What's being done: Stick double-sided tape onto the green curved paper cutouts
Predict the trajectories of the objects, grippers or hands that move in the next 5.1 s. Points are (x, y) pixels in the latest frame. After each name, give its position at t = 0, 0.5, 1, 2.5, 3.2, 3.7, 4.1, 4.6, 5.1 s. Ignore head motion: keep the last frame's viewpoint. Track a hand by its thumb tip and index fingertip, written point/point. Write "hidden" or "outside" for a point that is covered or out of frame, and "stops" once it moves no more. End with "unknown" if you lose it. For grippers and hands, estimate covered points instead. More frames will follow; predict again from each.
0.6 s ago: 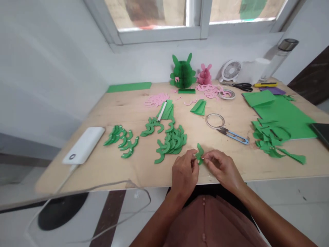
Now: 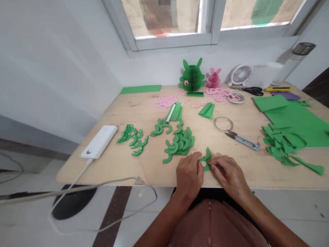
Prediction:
left hand: (198, 163)/(203, 156) (198, 163)/(205, 163) (202, 163)/(206, 158) (204, 163)/(207, 157) (204, 156)/(205, 158) (205, 156)/(208, 154) stops
right hand: (213, 165)/(210, 167) (213, 166)/(210, 167) (213, 165)/(210, 167) (210, 150)/(209, 152) (211, 149)/(210, 152) (211, 149)/(210, 152) (211, 149)/(210, 152) stops

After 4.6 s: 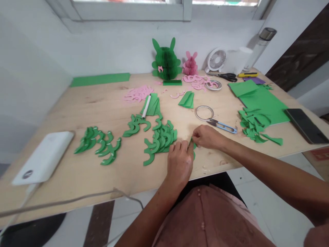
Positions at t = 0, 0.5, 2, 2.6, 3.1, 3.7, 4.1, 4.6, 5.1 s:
right hand: (196, 140)/(196, 145) (197, 139)/(196, 146) (197, 142)/(195, 140) (199, 143)/(194, 142) (198, 148)/(194, 144) (200, 148)/(195, 145) (222, 126)/(220, 130) (216, 120)/(213, 120) (214, 120)/(214, 122)

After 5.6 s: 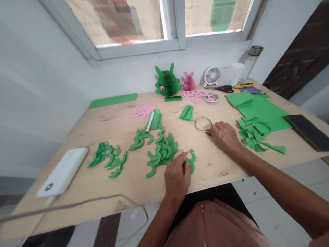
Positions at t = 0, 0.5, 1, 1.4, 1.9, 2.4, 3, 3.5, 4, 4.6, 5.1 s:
green curved paper cutout: (192, 160) (192, 160) (192, 160) (192, 160) (192, 161) (192, 158) (192, 158) (191, 158) (192, 156) (189, 154) (191, 154)
left hand: (185, 163)/(188, 153) (185, 163)/(188, 153) (185, 163)/(188, 153) (185, 163)/(188, 153) (185, 164)/(187, 154) (185, 163)/(185, 153) (187, 165)/(187, 153) (192, 163)/(189, 157) stops
right hand: (214, 130)/(213, 132) (213, 131)/(212, 132) (212, 131)/(212, 132) (212, 130)/(212, 132) (207, 148)/(207, 152) (198, 170)/(199, 174) (194, 166)/(194, 169) (195, 162)/(196, 166) (197, 161)/(197, 164) (199, 164)/(198, 166) (198, 164)/(196, 167)

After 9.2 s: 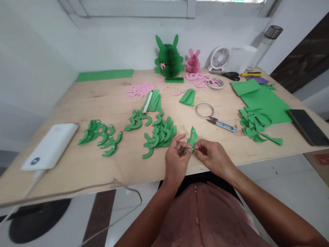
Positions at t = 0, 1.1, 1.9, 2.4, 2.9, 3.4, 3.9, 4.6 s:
left hand: (193, 149)/(185, 136) (194, 148)/(184, 136) (194, 151)/(183, 136) (195, 150)/(182, 136) (193, 150)/(182, 136) (193, 151)/(181, 135) (191, 151)/(180, 136) (191, 148)/(178, 137)

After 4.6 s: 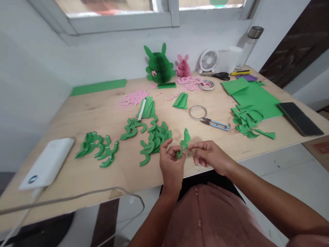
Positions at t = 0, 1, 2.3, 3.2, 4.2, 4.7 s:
green curved paper cutout: (185, 143) (190, 141) (192, 149) (191, 141) (191, 139) (192, 146)
left hand: (186, 151)/(173, 141) (190, 153)/(179, 140) (193, 150)/(193, 154) (195, 163)/(197, 152) (193, 161)/(196, 148) (196, 129)/(200, 125)
right hand: (192, 153)/(186, 154) (192, 150)/(195, 154) (194, 145)/(198, 152) (194, 135)/(194, 133) (213, 126)/(212, 120) (213, 123)/(212, 123)

